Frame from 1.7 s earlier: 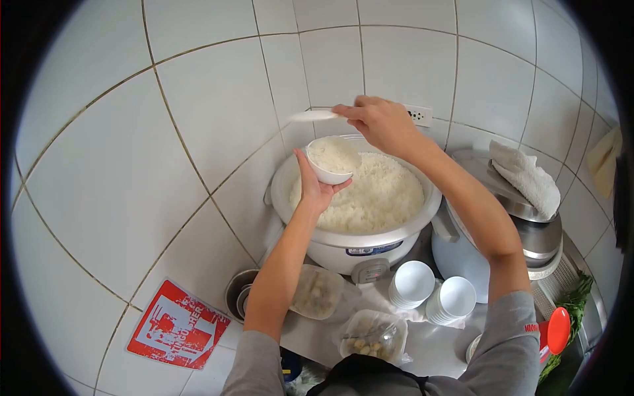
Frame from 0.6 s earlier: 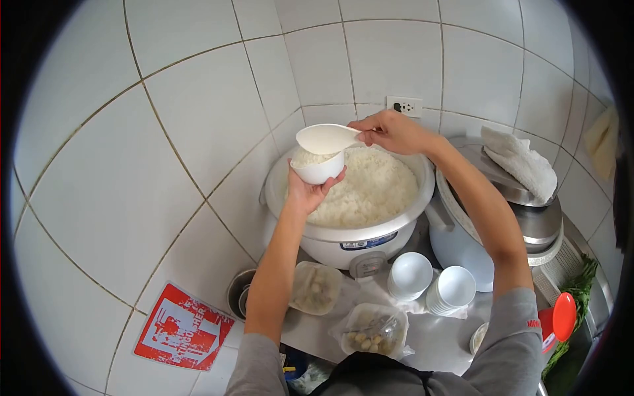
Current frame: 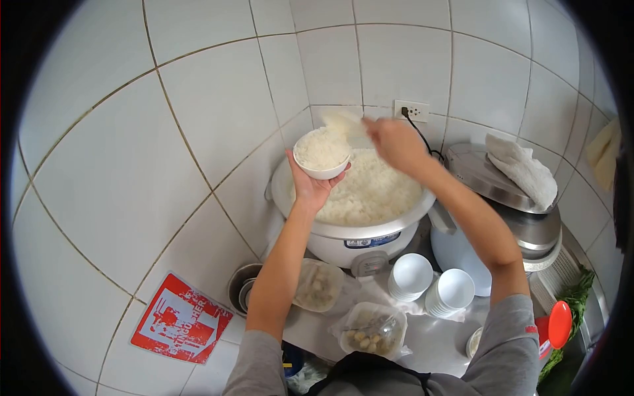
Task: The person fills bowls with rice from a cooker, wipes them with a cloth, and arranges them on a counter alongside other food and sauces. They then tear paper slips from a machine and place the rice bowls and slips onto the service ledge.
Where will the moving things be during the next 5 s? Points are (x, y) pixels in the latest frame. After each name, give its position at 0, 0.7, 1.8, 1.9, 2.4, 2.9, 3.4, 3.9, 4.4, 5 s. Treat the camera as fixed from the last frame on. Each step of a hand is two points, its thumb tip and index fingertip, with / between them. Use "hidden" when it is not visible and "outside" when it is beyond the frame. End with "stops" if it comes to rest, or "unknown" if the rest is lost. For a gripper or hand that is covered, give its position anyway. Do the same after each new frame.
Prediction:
white rice paddle: (344, 124) (349, 135) (425, 157) (463, 174) (466, 343) (474, 346) (486, 352) (458, 294) (450, 258) (395, 170)
white rice bowl: (322, 153) (323, 158) (405, 178) (429, 201) (429, 354) (450, 353) (460, 346) stops
white rice bowl: (412, 273) (412, 273) (412, 273) (412, 273) (412, 273) (412, 273) (412, 273) (412, 273) (412, 269) (269, 216)
left hand: (286, 150)/(326, 143) (289, 156)/(324, 151) (364, 173)/(392, 159) (387, 196)/(417, 179) (405, 346)/(435, 343) (432, 346)/(454, 345) (450, 331)/(445, 337) (436, 296)/(434, 291) (379, 278)/(407, 260) (230, 217)/(255, 203)
right hand: (375, 134)/(369, 125) (377, 153)/(373, 145) (450, 194)/(444, 172) (481, 209)/(478, 189) (465, 362)/(469, 352) (477, 368)/(482, 358) (487, 367)/(491, 357) (462, 312)/(467, 304) (436, 294)/(441, 275) (399, 160)/(393, 157)

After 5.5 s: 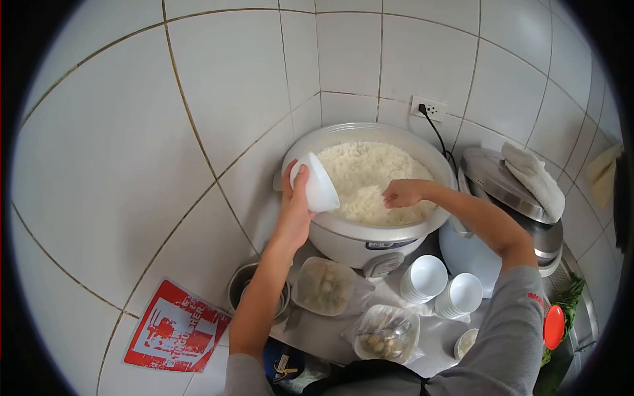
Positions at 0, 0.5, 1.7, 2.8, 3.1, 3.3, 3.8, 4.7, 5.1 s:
white rice paddle: (371, 200) (384, 138) (383, 185) (393, 147) (349, 163) (342, 186) (383, 181) (379, 120) (367, 120)
white rice bowl: (316, 183) (359, 166) (317, 164) (343, 147) (317, 151) (305, 152) (312, 159) (362, 152) (358, 154)
left hand: (295, 165)/(303, 164) (345, 148)/(358, 156) (294, 144)/(317, 151) (320, 128)/(341, 133) (293, 134)/(315, 139) (279, 134)/(302, 137) (288, 142)/(311, 144) (340, 136)/(364, 135) (338, 142)/(357, 141)
right hand: (390, 205)/(383, 199) (394, 125)/(388, 124) (405, 187)/(398, 191) (403, 134)/(401, 135) (369, 166)/(360, 161) (361, 180)/(349, 177) (402, 185)/(405, 189) (416, 129)/(401, 120) (402, 138)/(386, 128)

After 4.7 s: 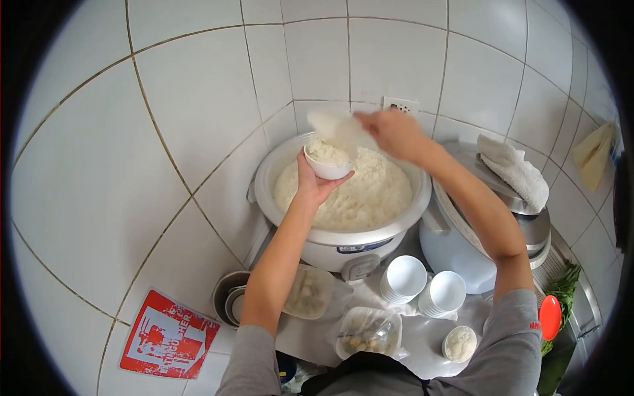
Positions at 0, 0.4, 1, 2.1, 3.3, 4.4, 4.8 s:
white rice paddle: (335, 127) (324, 127) (339, 130) (319, 150) (325, 137) (317, 136) (265, 287)
white rice bowl: (329, 158) (327, 160) (311, 151) (317, 163) (308, 154) (294, 156) (246, 143)
left hand: (303, 146)/(328, 142) (302, 151)/(323, 148) (287, 143)/(310, 138) (294, 153)/(322, 154) (285, 155)/(305, 144) (252, 154)/(287, 148) (215, 148)/(233, 135)
right hand: (372, 131)/(358, 125) (361, 142)/(345, 134) (374, 135)/(359, 122) (365, 152)/(339, 145) (358, 160)/(351, 144) (339, 150)/(333, 139) (304, 299)/(296, 293)

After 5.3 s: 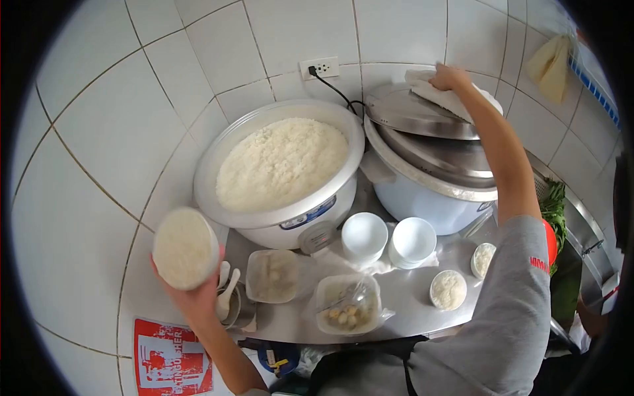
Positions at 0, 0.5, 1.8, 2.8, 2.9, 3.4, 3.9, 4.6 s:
white rice bowl: (448, 290) (448, 290) (448, 290) (459, 288) (467, 291) (468, 274) (511, 292) hidden
white rice bowl: (484, 260) (484, 260) (484, 260) (484, 260) (484, 260) (487, 259) (548, 311) hidden
white rice bowl: (185, 248) (396, 304) (402, 306) (413, 302) (413, 302) (413, 302) hidden hidden
steel rice cooker lid: (426, 112) (417, 110) (272, 147) (272, 147) (272, 147) (272, 147) hidden hidden
white towel: (451, 96) (457, 92) (288, 136) (288, 136) (288, 136) (288, 136) hidden hidden
left hand: (186, 256)/(170, 236) (363, 297)/(387, 289) (370, 306)/(393, 293) (442, 311)/(438, 295) (435, 311)/(434, 295) (454, 270)/(467, 261) (515, 279)/(518, 282) unknown
right hand: (432, 77)/(438, 68) (429, 48)/(431, 45) (446, 309)/(442, 300) (450, 312)/(470, 276) (459, 314)/(477, 278) (494, 287)/(510, 250) (541, 329)/(569, 309) unknown

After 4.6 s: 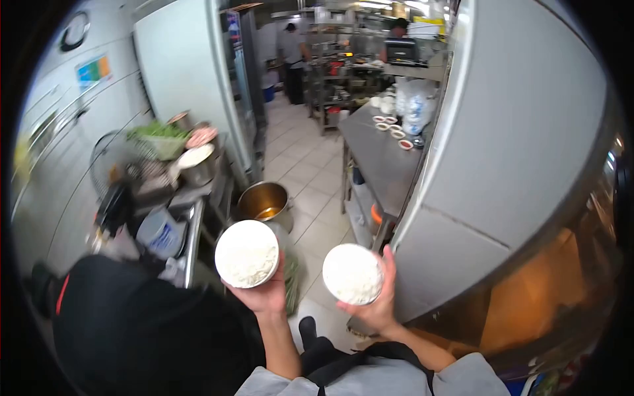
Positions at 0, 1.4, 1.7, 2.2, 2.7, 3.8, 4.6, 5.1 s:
white rice bowl: (248, 254) (375, 141) (379, 145) stops
white rice bowl: (353, 274) (406, 161) stops
white rice bowl: hidden (377, 102) (377, 102) (377, 102) (377, 102) (375, 104) (401, 178) (416, 184)
left hand: (219, 270)/(239, 240) (374, 132)/(381, 142) (379, 138)/(379, 147) (346, 104)/(348, 108) (343, 125)/(346, 127) (379, 102)/(386, 99) (387, 105)/(388, 93) (389, 104)/(389, 93)
right hand: (339, 306)/(386, 251) (362, 138)/(384, 148) (367, 141)/(382, 147) (365, 100)/(367, 100) (343, 112)/(344, 114) (367, 97)/(374, 96) (398, 154)/(393, 150) (404, 157)/(410, 151)

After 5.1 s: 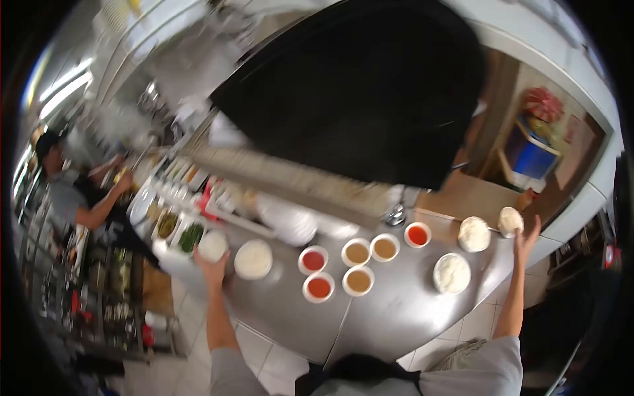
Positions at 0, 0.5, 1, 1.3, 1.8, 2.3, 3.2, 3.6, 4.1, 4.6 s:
white rice bowl: (212, 247) (210, 256) (219, 297) (396, 256) (459, 196) (449, 202) hidden hidden hidden hidden
white rice bowl: (254, 259) (251, 261) (291, 285) (481, 208) (481, 191) (478, 198) hidden hidden hidden hidden
square dish of meat and peppers: (166, 225) (166, 225) (166, 225) (166, 225) (166, 225) (166, 225) (164, 226) (156, 237) (127, 244) (139, 233)
beige wiping cloth: (154, 212) (154, 212) (154, 212) (154, 212) (154, 212) (154, 212) (154, 212) (154, 212) (150, 211) (132, 222)
left hand: (228, 255)/(196, 244) (224, 264)/(193, 251) (232, 311)/(194, 288) (398, 281)/(372, 234) (466, 211)/(452, 179) (445, 242)/(443, 213) (151, 234)/(157, 234) (151, 249)/(156, 252) (123, 259)/(128, 258) (129, 244)/(136, 244)
right hand: (516, 230)/(534, 217) (244, 287)/(257, 249) (280, 312)/(316, 277) (468, 231)/(506, 199) (473, 202)/(496, 182) (492, 189)/(492, 174) (204, 262)/(210, 259) (181, 252)/(188, 249) (149, 212)/(148, 209) (142, 223)/(137, 225)

